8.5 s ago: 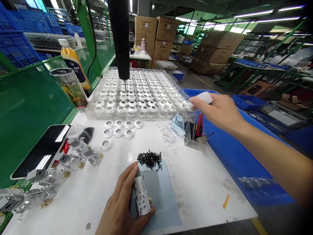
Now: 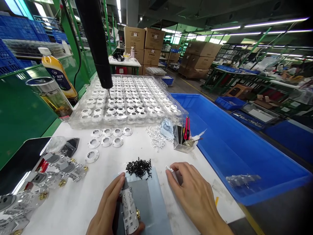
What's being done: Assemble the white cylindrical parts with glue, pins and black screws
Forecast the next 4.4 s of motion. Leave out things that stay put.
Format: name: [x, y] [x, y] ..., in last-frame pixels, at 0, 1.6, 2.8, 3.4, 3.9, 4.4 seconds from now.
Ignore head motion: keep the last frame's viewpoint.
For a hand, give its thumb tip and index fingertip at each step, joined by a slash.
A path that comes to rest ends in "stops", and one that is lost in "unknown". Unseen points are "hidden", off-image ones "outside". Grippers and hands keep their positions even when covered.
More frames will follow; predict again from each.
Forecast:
white cylindrical housing with gold detail: [129, 209] [129, 210] [131, 206] [126, 217] [113, 214] [99, 210]
left hand: [129, 213]/[122, 176] [124, 226]/[123, 180] outside/[107, 181] [122, 232]/[117, 188] unknown

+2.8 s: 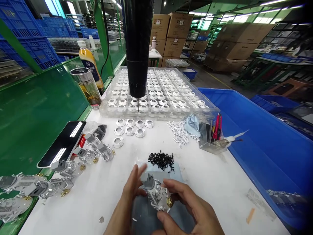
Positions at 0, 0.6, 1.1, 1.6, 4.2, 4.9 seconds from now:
white cylindrical housing with gold detail: [158, 194] [154, 203] [143, 197] [131, 190] [155, 206] [155, 207]
white ring cap: [118, 142] [118, 142] [118, 142] [118, 142] [169, 203] [160, 192]
left hand: [159, 221]/[136, 167] [149, 215]/[146, 175] unknown
right hand: [166, 209]/[162, 181] [173, 213]/[170, 180] unknown

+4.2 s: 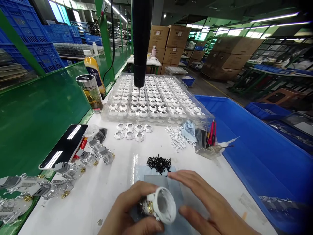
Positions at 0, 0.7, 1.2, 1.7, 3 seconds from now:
black electric screwdriver: [141, 40] [141, 40] [168, 78] [219, 151] hidden
white ring cap: [166, 205] [158, 195] [162, 197] [166, 200] [160, 198]
left hand: [162, 224]/[159, 191] [164, 201]/[161, 186] unknown
right hand: [182, 211]/[172, 176] [178, 127]/[176, 112] unknown

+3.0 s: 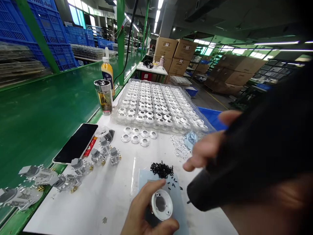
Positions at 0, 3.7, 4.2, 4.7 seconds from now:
white cylindrical housing with gold detail: [157, 213] [158, 211] [159, 211] [156, 205]
black electric screwdriver: hidden [237, 166] [238, 168] [245, 159]
white ring cap: [162, 204] [160, 205] [163, 204] [160, 197]
left hand: [173, 220]/[161, 185] [172, 213]/[168, 192] [172, 213]/[169, 190] [163, 208]/[157, 180]

